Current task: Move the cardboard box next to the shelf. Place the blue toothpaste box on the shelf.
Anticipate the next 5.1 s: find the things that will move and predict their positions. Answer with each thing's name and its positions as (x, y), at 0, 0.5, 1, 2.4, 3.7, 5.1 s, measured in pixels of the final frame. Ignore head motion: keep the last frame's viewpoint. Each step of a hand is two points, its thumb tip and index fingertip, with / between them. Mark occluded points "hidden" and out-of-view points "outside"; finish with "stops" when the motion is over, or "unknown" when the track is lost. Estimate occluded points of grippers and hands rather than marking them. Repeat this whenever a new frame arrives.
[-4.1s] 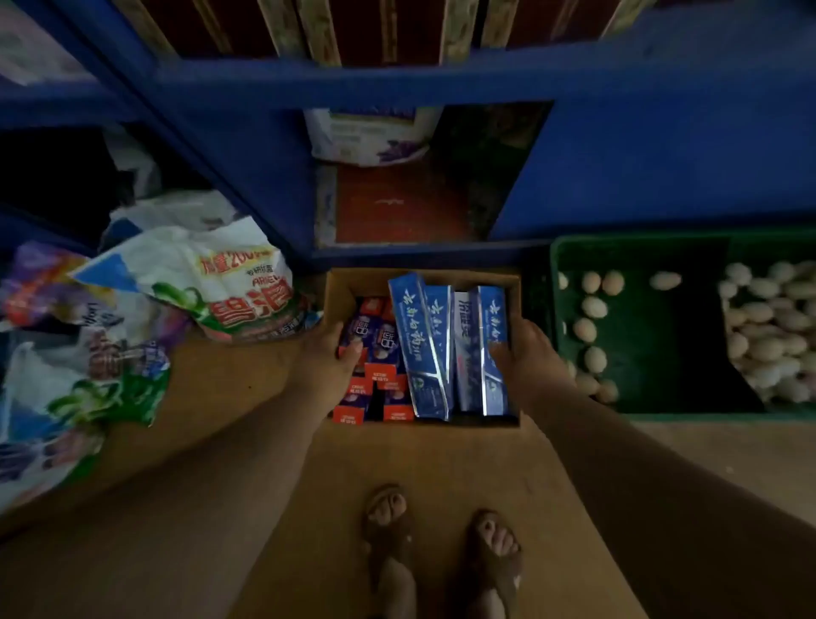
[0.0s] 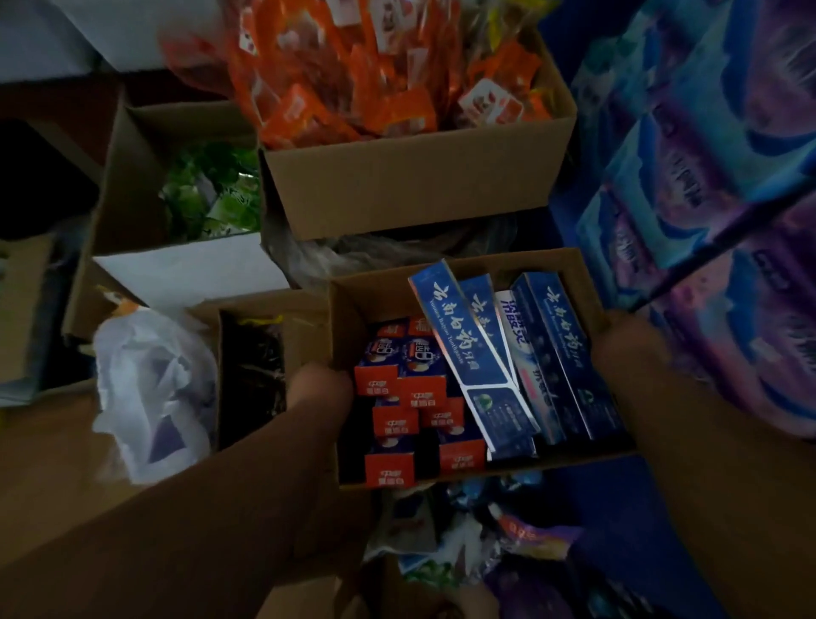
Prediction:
open cardboard box of toothpaste: (474, 370) (471, 387) (464, 385) (475, 394) stops
blue toothpaste box: (469, 357) (469, 357) (469, 357) (478, 285) hidden hidden
right hand: (607, 331)/(607, 329) (607, 333)/(608, 331) (588, 336)/(598, 319) (521, 402)/(552, 339) unknown

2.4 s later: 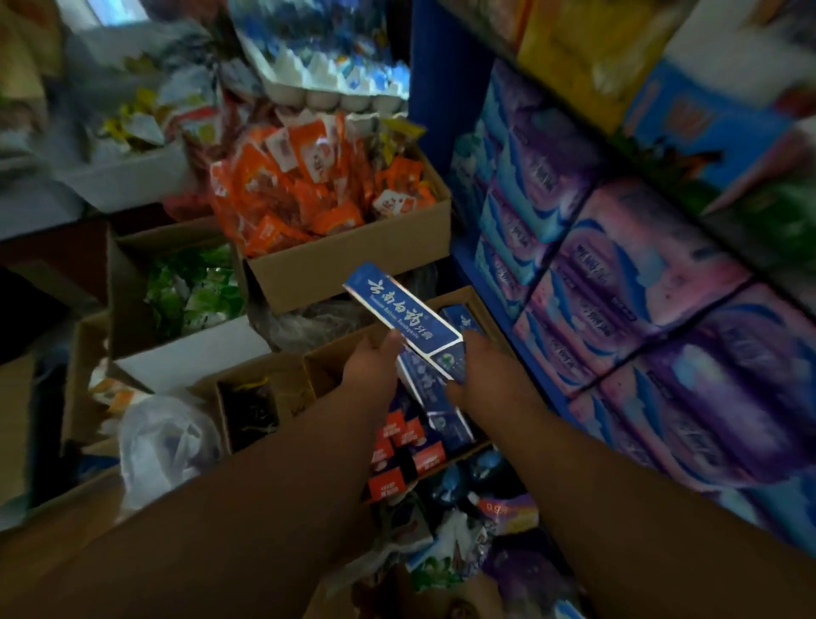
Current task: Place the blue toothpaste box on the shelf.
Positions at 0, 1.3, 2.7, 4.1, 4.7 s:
blue toothpaste box: (405, 322) hidden outside hidden hidden
blue toothpaste box: (431, 396) hidden hidden (417, 365) (434, 302)

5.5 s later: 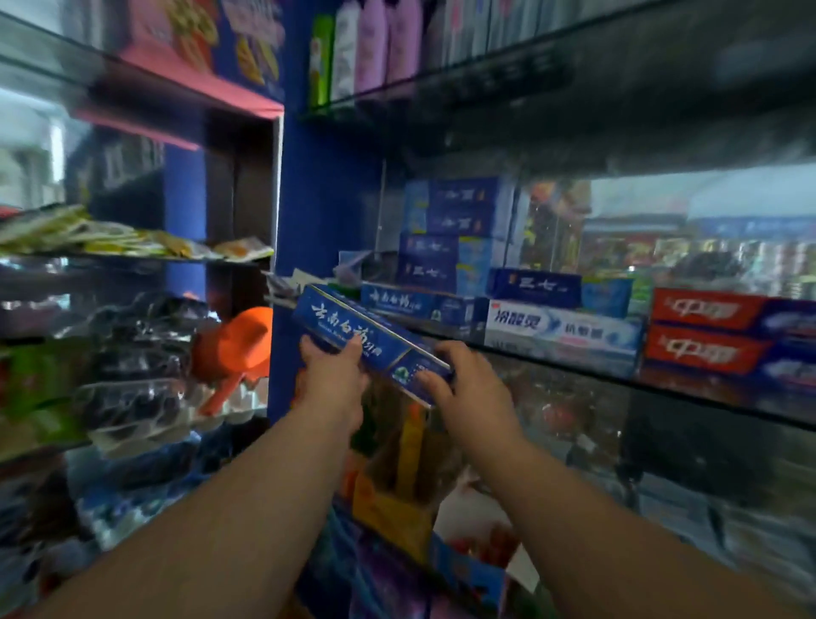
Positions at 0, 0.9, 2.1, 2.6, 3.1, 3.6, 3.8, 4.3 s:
blue toothpaste box: (372, 345) (398, 306) (404, 310) stops
blue toothpaste box: outside outside outside outside outside outside outside (344, 374)
left hand: (357, 331)/(317, 320) (397, 313)/(384, 298) (390, 512)/(380, 497) outside outside outside outside (331, 375)/(311, 349)
right hand: (421, 370)/(430, 348) (439, 310)/(439, 290) (412, 544)/(403, 502) outside outside outside outside (398, 393)/(406, 374)

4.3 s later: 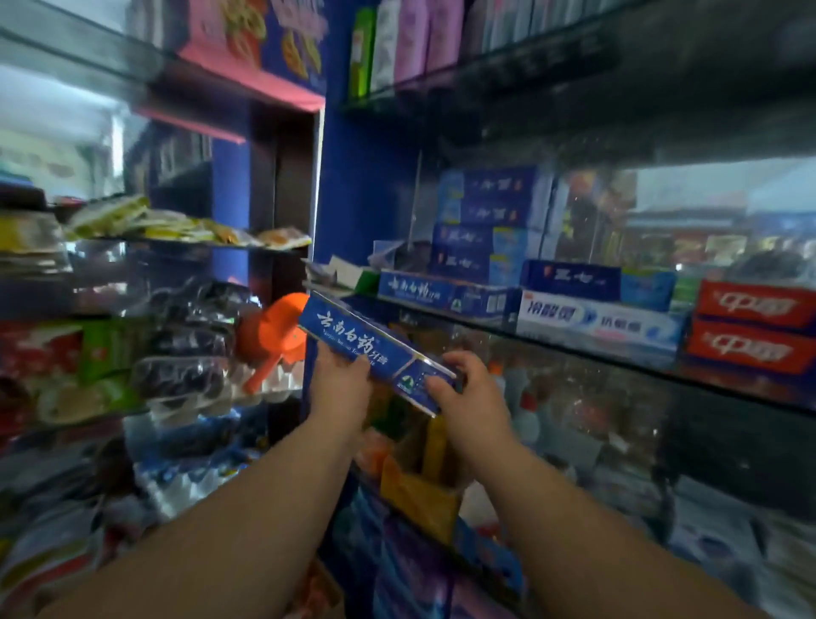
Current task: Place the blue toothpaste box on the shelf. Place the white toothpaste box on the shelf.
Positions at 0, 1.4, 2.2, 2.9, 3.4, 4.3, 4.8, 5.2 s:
blue toothpaste box: (379, 354) (451, 263) (445, 262) hidden hidden hidden hidden hidden
left hand: (366, 355)/(347, 331) (451, 270)/(425, 260) (447, 271)/(426, 260) (361, 575)/(353, 571) outside outside outside outside
right hand: (429, 376)/(437, 358) (496, 268)/(512, 248) (488, 262)/(507, 249) (385, 575)/(381, 544) outside outside outside outside

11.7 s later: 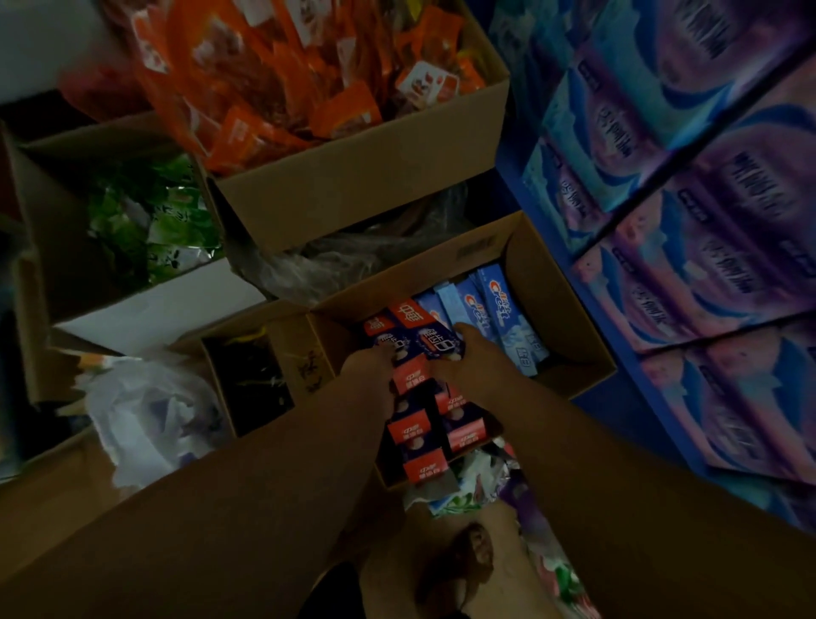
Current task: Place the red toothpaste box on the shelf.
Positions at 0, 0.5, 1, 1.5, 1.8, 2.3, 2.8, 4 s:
pair of red and blue toothpaste boxes: (414, 345) (417, 343) (662, 327) hidden hidden hidden hidden hidden
left hand: (394, 347)/(394, 354) (411, 347)/(415, 357) (625, 412)/(652, 374) unknown
right hand: (424, 364)/(443, 329) (440, 338)/(446, 348) outside unknown

